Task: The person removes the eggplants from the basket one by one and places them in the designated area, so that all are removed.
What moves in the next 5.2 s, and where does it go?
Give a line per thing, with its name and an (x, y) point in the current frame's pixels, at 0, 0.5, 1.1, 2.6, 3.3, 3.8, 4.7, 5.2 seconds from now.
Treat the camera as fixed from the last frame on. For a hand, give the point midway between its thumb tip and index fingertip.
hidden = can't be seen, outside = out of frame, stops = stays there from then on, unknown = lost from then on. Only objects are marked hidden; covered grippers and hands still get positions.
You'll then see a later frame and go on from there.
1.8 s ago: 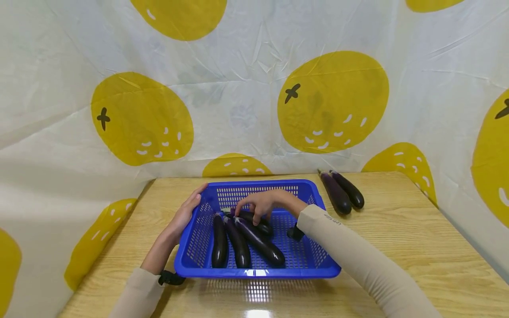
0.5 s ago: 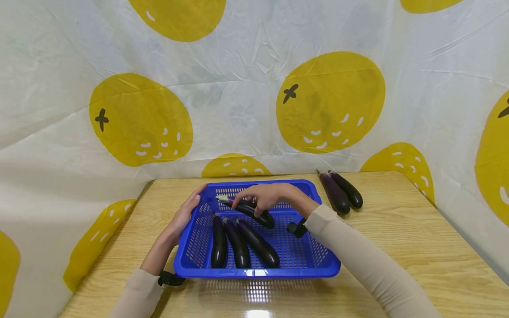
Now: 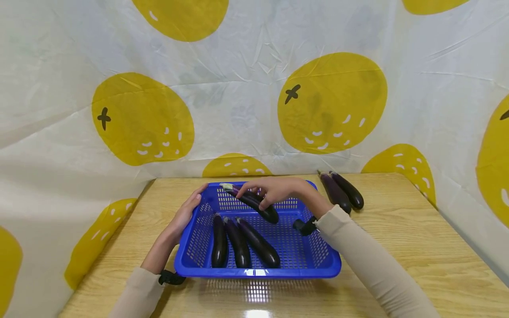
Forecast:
dark purple eggplant: (254, 202) (262, 194) (279, 186) (324, 176) (339, 176) (351, 175) (363, 175) (370, 176)
right hand: (254, 205) (262, 196) (278, 188) (329, 177) (345, 176) (356, 176) (368, 176) (374, 176)

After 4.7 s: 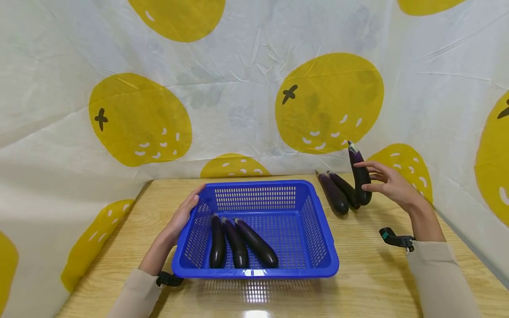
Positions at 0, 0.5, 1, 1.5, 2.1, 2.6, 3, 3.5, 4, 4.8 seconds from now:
dark purple eggplant: (360, 174) (366, 176) (371, 178) (368, 183) (364, 184) (362, 186) (360, 189) stops
right hand: (365, 175) (371, 175) (375, 180) (374, 186) (376, 183) (374, 187) (373, 189) stops

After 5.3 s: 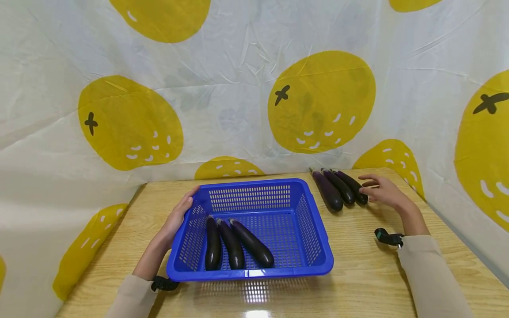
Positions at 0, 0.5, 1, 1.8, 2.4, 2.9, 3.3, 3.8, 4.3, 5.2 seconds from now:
dark purple eggplant: (252, 244) (252, 244) (252, 244) (252, 244) (252, 244) (252, 244) (252, 244) (256, 242) (256, 232) (252, 232)
right hand: (366, 184) (365, 174) (360, 166) (331, 165) (277, 180) (253, 212) (253, 230) (254, 242) (253, 233) (251, 237)

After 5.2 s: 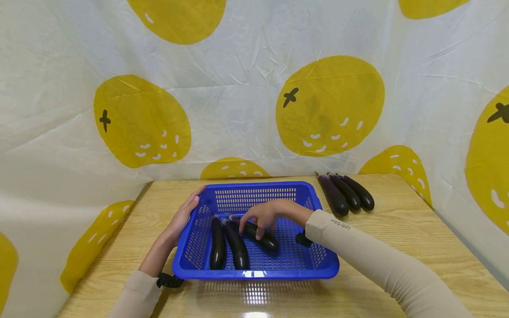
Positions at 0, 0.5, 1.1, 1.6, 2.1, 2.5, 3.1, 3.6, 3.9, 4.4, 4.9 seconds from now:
dark purple eggplant: (255, 233) (256, 230) (256, 223) (255, 221) (256, 215) (259, 203) (274, 195) (290, 186) (299, 181) (319, 177) (332, 179)
right hand: (254, 238) (255, 235) (254, 228) (253, 227) (255, 220) (259, 209) (274, 198) (291, 187) (301, 183) (323, 179) (337, 179)

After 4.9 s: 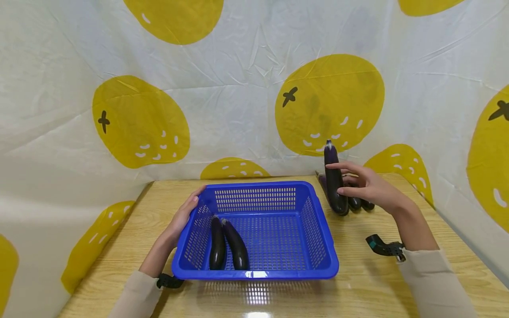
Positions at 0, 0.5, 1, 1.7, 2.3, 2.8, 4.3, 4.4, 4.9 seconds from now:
dark purple eggplant: (334, 178) (343, 178) (349, 179) (357, 176) (361, 175) (368, 173) (377, 173) stops
right hand: (339, 179) (349, 178) (355, 179) (364, 176) (368, 175) (373, 175) (382, 177) (383, 177) (387, 177)

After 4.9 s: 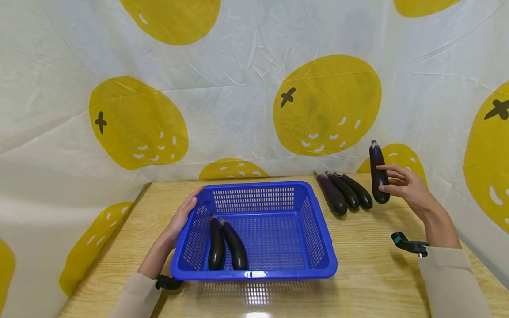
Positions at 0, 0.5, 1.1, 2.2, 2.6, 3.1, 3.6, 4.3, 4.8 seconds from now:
dark purple eggplant: (379, 172) (381, 179) (381, 185) (377, 187) (375, 188) (375, 187) (375, 187) (372, 188) (370, 188)
right hand: (385, 176) (386, 183) (384, 190) (383, 195) (383, 193) (384, 194) (384, 193) stops

